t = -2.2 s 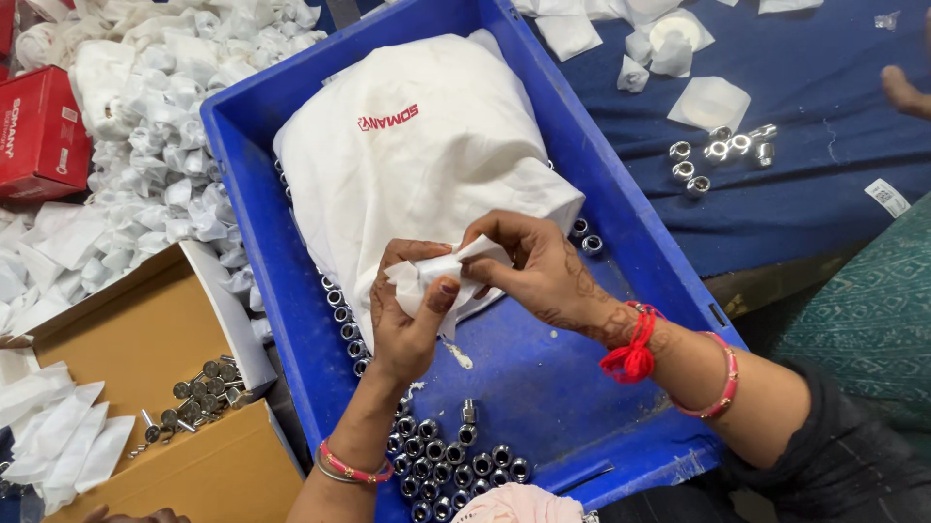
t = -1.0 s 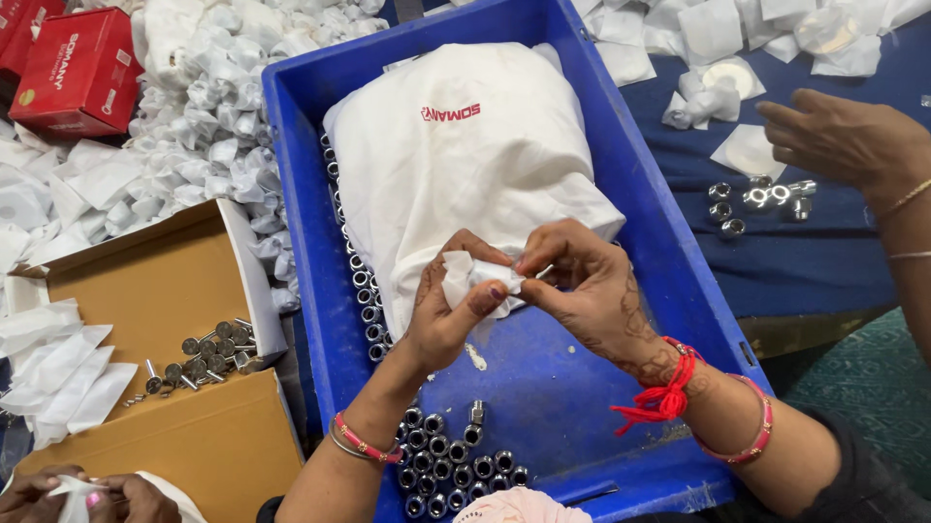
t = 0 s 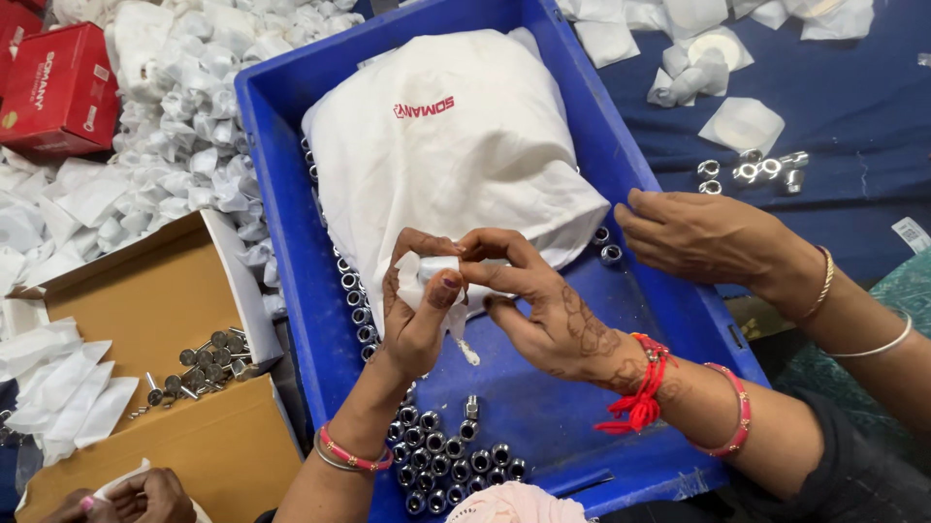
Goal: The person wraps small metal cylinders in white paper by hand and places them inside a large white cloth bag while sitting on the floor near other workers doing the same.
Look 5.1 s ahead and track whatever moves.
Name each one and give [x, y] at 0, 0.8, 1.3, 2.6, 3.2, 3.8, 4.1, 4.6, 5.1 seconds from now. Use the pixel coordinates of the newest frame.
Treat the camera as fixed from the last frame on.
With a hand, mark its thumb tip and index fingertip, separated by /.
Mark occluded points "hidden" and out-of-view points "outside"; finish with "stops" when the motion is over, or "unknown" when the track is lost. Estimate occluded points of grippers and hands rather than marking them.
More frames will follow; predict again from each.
metal cylinder wrapped in white paper: [442, 270] [500, 282] [305, 153] hidden hidden hidden hidden hidden hidden
crumpled bunch of white paper wrappers: [409, 278] [456, 266] [423, 247] [378, 245] [344, 238] [347, 249] [352, 251] [303, 242] [299, 251]
white paper wrapper: hidden hidden hidden [425, 265] [444, 224] [420, 217] [434, 242] [394, 232] [383, 240]
left hand: [448, 275]/[449, 256] [471, 276]/[448, 236] [445, 247]/[427, 233] [419, 254]/[399, 224] [383, 251]/[362, 221] [389, 227]/[389, 233] [381, 224]/[387, 244] [334, 213]/[326, 224] [324, 218]/[321, 234]
right hand: [489, 308]/[446, 276] [481, 280]/[485, 273] [307, 173]/[291, 150] [449, 258]/[450, 248] [492, 186]/[499, 165] [466, 238]/[462, 215] [467, 229]/[465, 212] [465, 361]/[457, 352] [474, 393]/[456, 379]

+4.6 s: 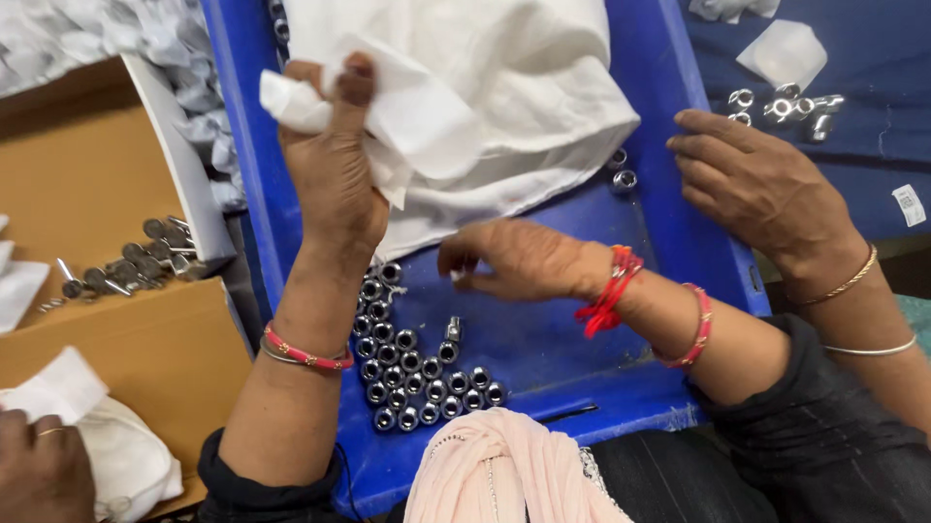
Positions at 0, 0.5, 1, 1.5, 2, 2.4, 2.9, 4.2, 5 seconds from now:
crumpled bunch of white paper wrappers: [295, 102] [287, 114] [319, 123] [347, 126] [332, 126] [373, 140] [418, 161] [400, 146] [448, 159]
white paper wrapper: [415, 113] [398, 122] [425, 132] [446, 138] [439, 140] [476, 156] [516, 168] [486, 175] [491, 168]
small chrome metal cylinder: [454, 328] [451, 313] [495, 148] [518, 134] [496, 186] [514, 169] hidden hidden hidden
left hand: [345, 68]/[326, 85] [328, 74]/[317, 99] [361, 86]/[349, 108] [388, 92]/[375, 109] [379, 93]/[363, 115] [412, 112]/[402, 130] [513, 181]/[463, 143] [450, 139]/[438, 131] [494, 151]/[485, 138]
right hand: [460, 283]/[451, 272] [459, 318]/[441, 302] [512, 174]/[495, 121] [554, 120]/[537, 105] [524, 179]/[516, 161] [524, 172]/[537, 153] [513, 169]/[549, 118] [495, 265]/[462, 157] [523, 212]/[500, 166]

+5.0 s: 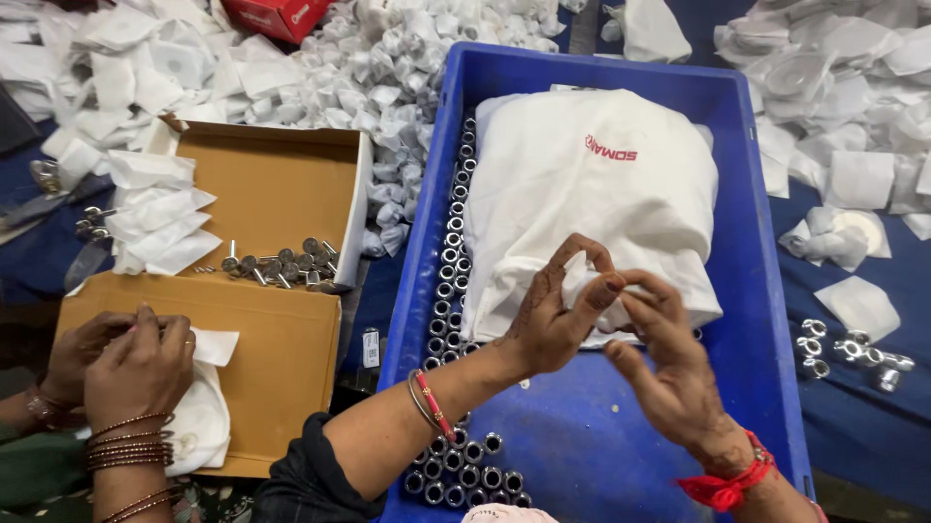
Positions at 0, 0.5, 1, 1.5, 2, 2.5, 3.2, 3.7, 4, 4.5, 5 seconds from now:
crumpled bunch of white paper wrappers: [576, 279] [596, 301] [605, 308] [568, 274] [563, 275] [595, 288] [585, 267] [578, 254] [566, 273] [586, 282] [586, 279]
white paper wrapper: [607, 298] [637, 309] [637, 315] [599, 303] [591, 296] [623, 314] hidden hidden hidden hidden hidden
left hand: [618, 287]/[609, 274] [634, 308]/[620, 282] [644, 318]/[634, 307] [611, 280]/[599, 275] [600, 274]/[589, 279] [627, 295]/[610, 280] [623, 367]/[604, 342] [601, 253]/[611, 244] [576, 250]/[585, 264] [600, 287]/[597, 265] [600, 301]/[599, 269]
right hand: [618, 341]/[613, 299] [640, 320]/[638, 295] [640, 327]/[655, 317] [613, 333]/[626, 297] [604, 356]/[606, 299] [609, 329]/[618, 286] [588, 227]/[579, 220] [577, 252]/[576, 211] [571, 336]/[594, 308] [587, 338]/[594, 320] [594, 334]/[604, 313]

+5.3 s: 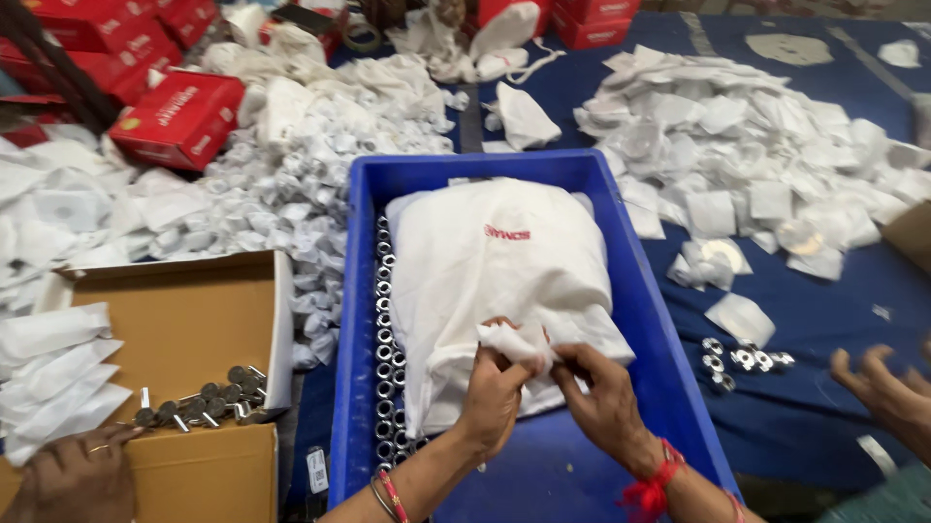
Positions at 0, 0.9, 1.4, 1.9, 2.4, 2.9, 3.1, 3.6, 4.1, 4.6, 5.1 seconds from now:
crumpled bunch of white paper wrappers: [512, 344] [515, 341] [526, 341] [519, 342] [517, 335] [528, 351] [536, 359] [499, 336] [502, 339] [494, 331] [486, 341]
left hand: [534, 359]/[517, 325] [541, 359]/[531, 336] [537, 352]/[523, 329] [526, 351]/[525, 330] [507, 346]/[514, 314] [526, 369]/[534, 335] [561, 389]/[537, 347] [521, 354]/[508, 331] [515, 363]/[514, 342] [500, 355]/[507, 346] [490, 340]/[489, 323]
right hand: [554, 370]/[554, 352] [560, 364]/[561, 360] [576, 354]/[578, 351] [585, 355]/[571, 345] [584, 364]/[566, 356] [550, 374]/[566, 353] [549, 377]/[568, 363] [561, 379]/[560, 368] [586, 367]/[588, 362] [618, 353]/[610, 353] [595, 352]/[592, 337]

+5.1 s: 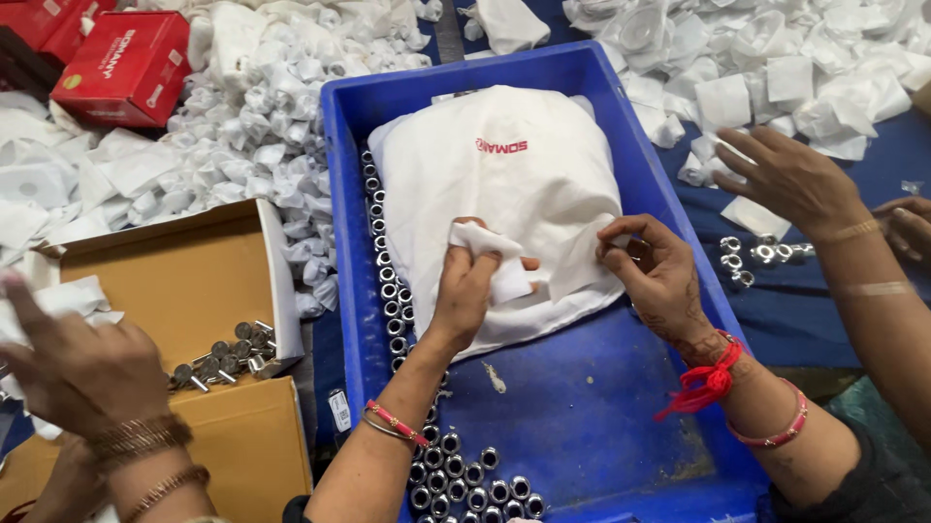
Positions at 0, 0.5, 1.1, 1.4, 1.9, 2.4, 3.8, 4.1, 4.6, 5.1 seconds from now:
crumpled bunch of white paper wrappers: [492, 253] [482, 255] [561, 316] [542, 303] [510, 281] [529, 294] [540, 307] [542, 311] [548, 314] [554, 320]
white paper wrapper: hidden [578, 259] [576, 249] [550, 251] [562, 252] [573, 266] [583, 283] [580, 292] [585, 300] [593, 304]
left hand: [496, 252]/[493, 234] [486, 244]/[497, 254] [608, 333]/[586, 291] [548, 263]/[549, 260] [562, 278]/[558, 259] [574, 294]/[549, 293] [572, 294]/[565, 280] [570, 298]/[564, 285] [574, 302]/[569, 289] [574, 304]/[580, 295]
right hand: [609, 252]/[605, 237] [609, 252]/[606, 242] [603, 251]/[620, 224] [580, 262]/[586, 252] [606, 244]/[592, 243] [583, 318]/[596, 265] [600, 277]/[588, 258] [600, 299]/[572, 265] [586, 308]/[566, 272] [585, 300]/[583, 277]

